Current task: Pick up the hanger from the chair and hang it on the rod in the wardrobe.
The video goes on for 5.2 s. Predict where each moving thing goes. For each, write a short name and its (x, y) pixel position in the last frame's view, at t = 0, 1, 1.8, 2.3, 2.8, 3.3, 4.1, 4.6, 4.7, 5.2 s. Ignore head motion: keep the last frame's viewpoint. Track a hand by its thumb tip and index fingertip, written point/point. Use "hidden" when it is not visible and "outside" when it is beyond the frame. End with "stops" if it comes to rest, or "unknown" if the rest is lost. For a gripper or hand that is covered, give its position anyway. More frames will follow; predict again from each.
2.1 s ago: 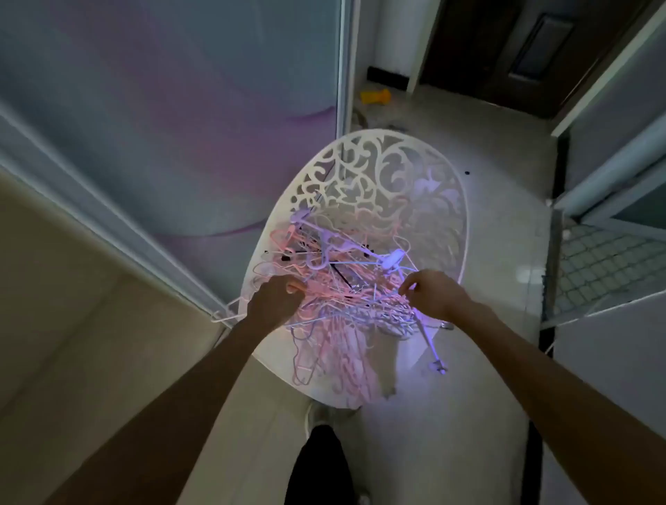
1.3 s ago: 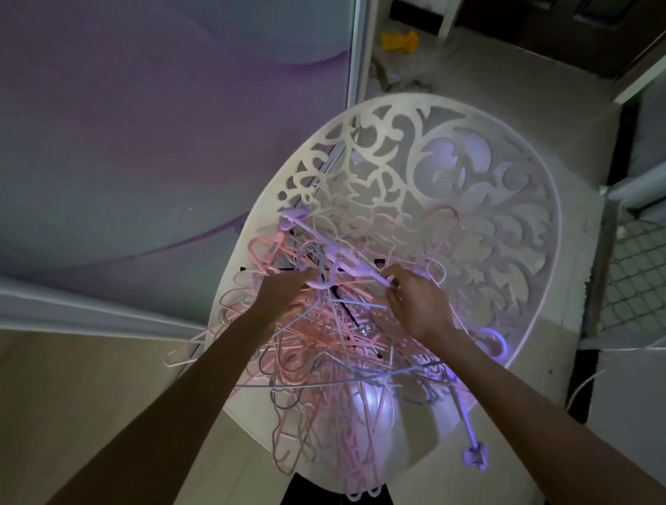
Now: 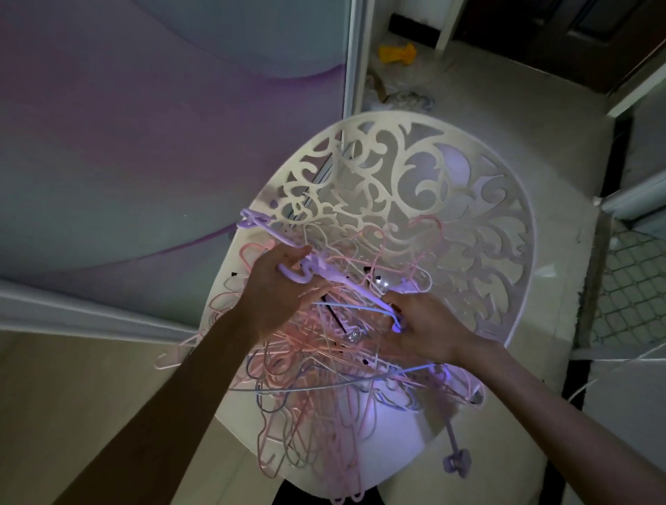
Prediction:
purple plastic clip hanger: (325, 268) (270, 365) hidden hidden hidden hidden hidden hidden hidden hidden
light blue wire hanger: (338, 349) (284, 422) outside hidden hidden hidden hidden hidden hidden hidden
left hand: (316, 252)/(319, 251) (221, 396)/(242, 390) unknown
right hand: (385, 332)/(392, 321) (358, 419)/(362, 455) unknown

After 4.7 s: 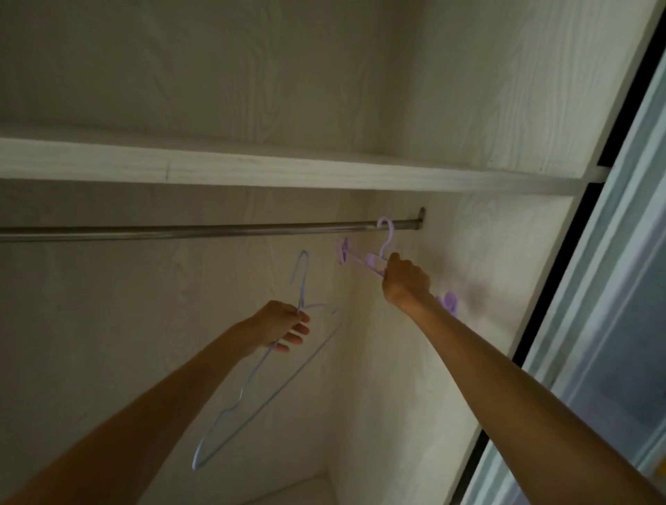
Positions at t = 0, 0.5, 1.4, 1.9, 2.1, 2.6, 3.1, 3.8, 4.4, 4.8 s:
purple plastic clip hanger: (383, 271) (374, 268) (397, 268) (403, 267) stops
light blue wire hanger: (279, 364) (285, 333) (301, 326) (324, 363) (359, 347) (370, 306) (354, 305) (403, 302) (397, 304) hidden
left hand: (300, 313)/(308, 324) (299, 301)/(310, 306) (312, 298)/(320, 302) (331, 313)/(341, 315) (338, 264)/(347, 250) (287, 228)/(292, 220) (287, 226)/(290, 216) (289, 223)/(291, 216) (313, 312)/(333, 292) outside
right hand: (390, 274)/(395, 262) (375, 253)/(385, 232) (401, 245)/(394, 208) (343, 327)/(349, 333) (368, 307)/(371, 323) (371, 257)/(376, 258) (362, 248)/(369, 215) (402, 253)/(399, 226) (394, 329)/(384, 312) outside

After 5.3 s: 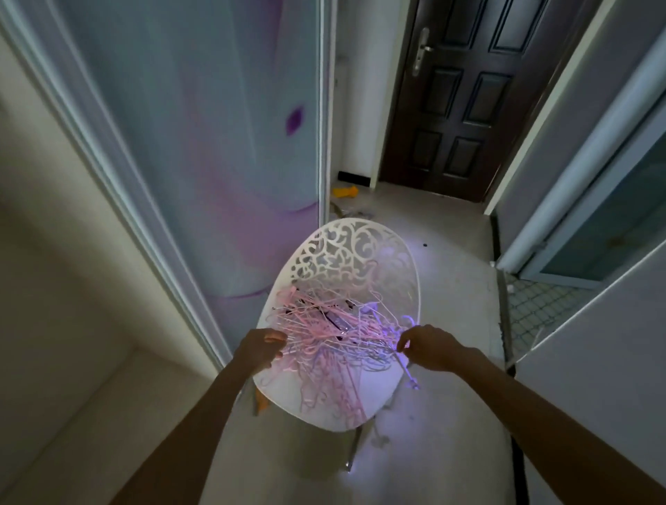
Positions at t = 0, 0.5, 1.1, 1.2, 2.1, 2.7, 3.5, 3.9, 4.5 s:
pink wire hanger: hidden hidden (325, 320) (324, 318) (288, 313) (294, 322) (305, 303) (292, 319) (274, 326)
left hand: (274, 346)/(283, 344) (305, 326)/(314, 325) (326, 313)/(319, 308) (326, 302)/(321, 303) (283, 295)/(288, 300) (278, 304)/(284, 306) (293, 300)/(304, 293) (284, 291)/(289, 296) (259, 304)/(269, 305)
right hand: (404, 348)/(395, 348) (393, 323)/(387, 320) (376, 309)/(374, 299) (376, 306)/(373, 303) (369, 292)/(364, 292) (350, 286)/(352, 292) (362, 287)/(365, 292) (340, 303)/(344, 301) (312, 294)/(314, 307)

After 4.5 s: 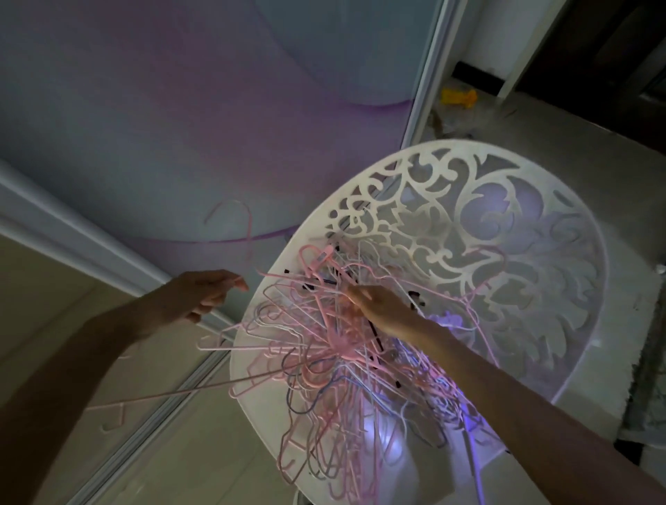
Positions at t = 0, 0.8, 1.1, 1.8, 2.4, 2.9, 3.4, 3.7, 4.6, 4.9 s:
pink wire hanger: (245, 338) (275, 329) (269, 318) (271, 321) (265, 329) (266, 329) (272, 327) (271, 332) (232, 386) outside
pink wire hanger: hidden hidden hidden (303, 325) (293, 324) (297, 321) (292, 323) (288, 324) (135, 455) outside
pink wire hanger: (442, 333) (442, 333) (442, 333) (438, 323) (452, 309) (464, 315) (471, 277) (453, 285) hidden hidden
left hand: (229, 282)/(246, 293) (322, 312)/(323, 304) (339, 301)/(338, 272) (348, 300)/(330, 272) (350, 301)/(330, 288) (352, 288)/(343, 280) (348, 287)/(342, 276) (346, 295)/(331, 296) (225, 346)/(233, 361) outside
right hand: (342, 285)/(341, 307) (387, 266)/(390, 250) (369, 299)/(364, 257) (352, 299)/(347, 248) (366, 317)/(360, 261) (378, 295)/(369, 252) (364, 281)/(352, 243) (358, 258)/(348, 214) (335, 335)/(322, 255) outside/(128, 469)

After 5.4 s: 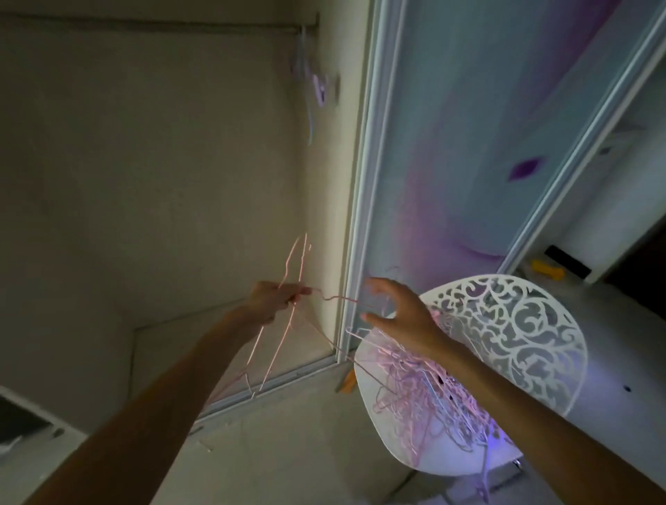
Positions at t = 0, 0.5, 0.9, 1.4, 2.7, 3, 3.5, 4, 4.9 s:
pink wire hanger: (354, 325) (233, 278) (268, 258) (301, 176) (272, 102) (277, 99) (293, 102) stops
pink wire hanger: (273, 333) (167, 287) (153, 274) (198, 230) (244, 173) (241, 163) (240, 165) (232, 179) (287, 137)
left hand: (302, 280)/(309, 291) (136, 223)/(150, 235) (135, 194)/(145, 203) (159, 157)/(174, 157) (196, 91)/(204, 90) (190, 83)/(199, 83) (167, 90)/(175, 85) (185, 141)/(193, 136) (185, 19)/outside
right hand: (363, 315)/(364, 282) (254, 247)/(290, 247) (266, 212)/(260, 218) (286, 126)/(285, 134) (252, 38)/(250, 11) (277, 38)/(276, 23) (267, 57)/(271, 54) (232, 122)/(240, 148) (258, 67)/(254, 64)

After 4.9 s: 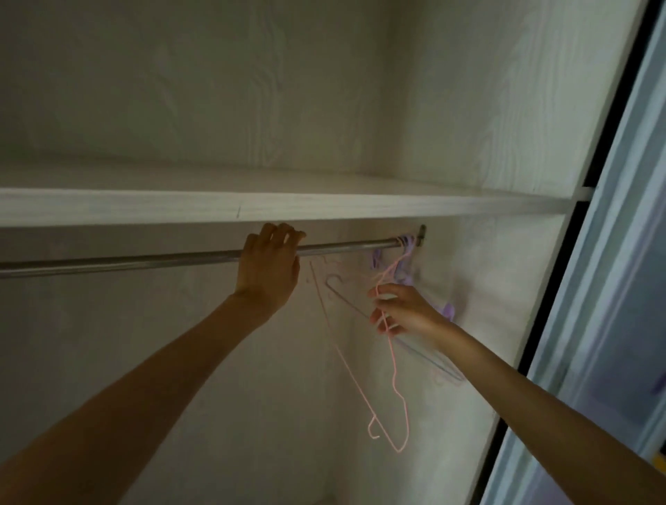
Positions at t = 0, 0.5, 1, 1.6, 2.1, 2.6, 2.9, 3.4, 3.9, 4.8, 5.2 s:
pink wire hanger: (366, 344) (378, 340) (359, 326) (388, 327) (376, 302) (376, 302) hidden hidden hidden hidden hidden
left hand: (293, 252)/(301, 227) (286, 257)/(296, 246) (288, 259)/(295, 247) (298, 267)/(298, 238) (368, 374)/(368, 351) outside outside outside outside outside outside
right hand: (377, 301)/(369, 296) (372, 310)/(369, 305) (365, 258)/(364, 242) (395, 263)/(392, 235) (441, 386)/(433, 381) outside outside outside outside outside outside

